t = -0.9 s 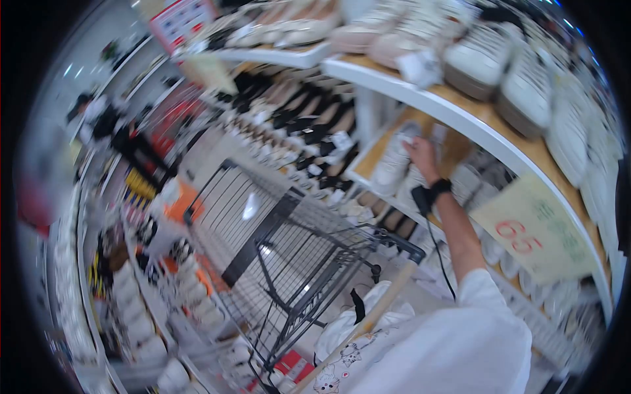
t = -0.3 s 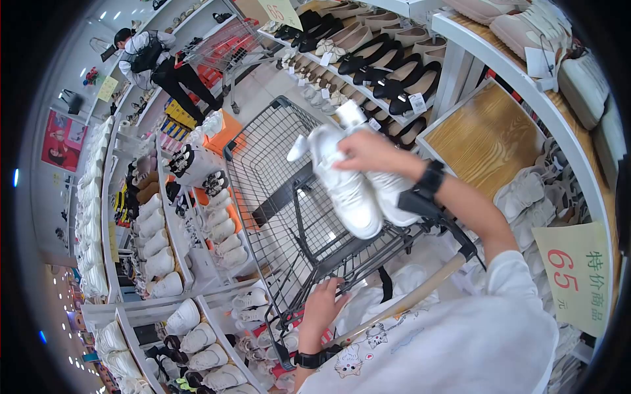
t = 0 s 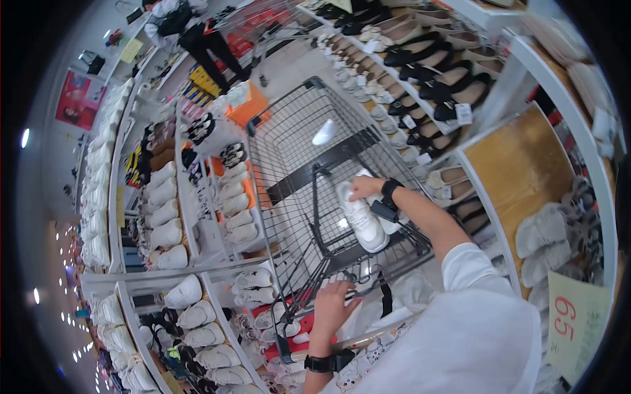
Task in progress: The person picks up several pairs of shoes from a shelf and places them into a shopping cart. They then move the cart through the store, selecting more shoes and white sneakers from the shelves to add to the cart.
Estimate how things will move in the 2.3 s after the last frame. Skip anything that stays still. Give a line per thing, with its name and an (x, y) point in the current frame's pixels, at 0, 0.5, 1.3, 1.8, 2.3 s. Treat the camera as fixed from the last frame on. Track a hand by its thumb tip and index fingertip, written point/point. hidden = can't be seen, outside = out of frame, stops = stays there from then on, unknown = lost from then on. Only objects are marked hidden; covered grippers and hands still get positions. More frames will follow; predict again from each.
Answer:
left hand: (360, 298)/(352, 289) (353, 284)/(354, 265) (348, 251)/(331, 236) (350, 239)/(337, 231) (371, 239)/(369, 222)
right hand: (350, 202)/(359, 196) (381, 211)/(381, 199) (399, 221)/(395, 205) (399, 227)/(389, 210) (383, 221)/(381, 217)

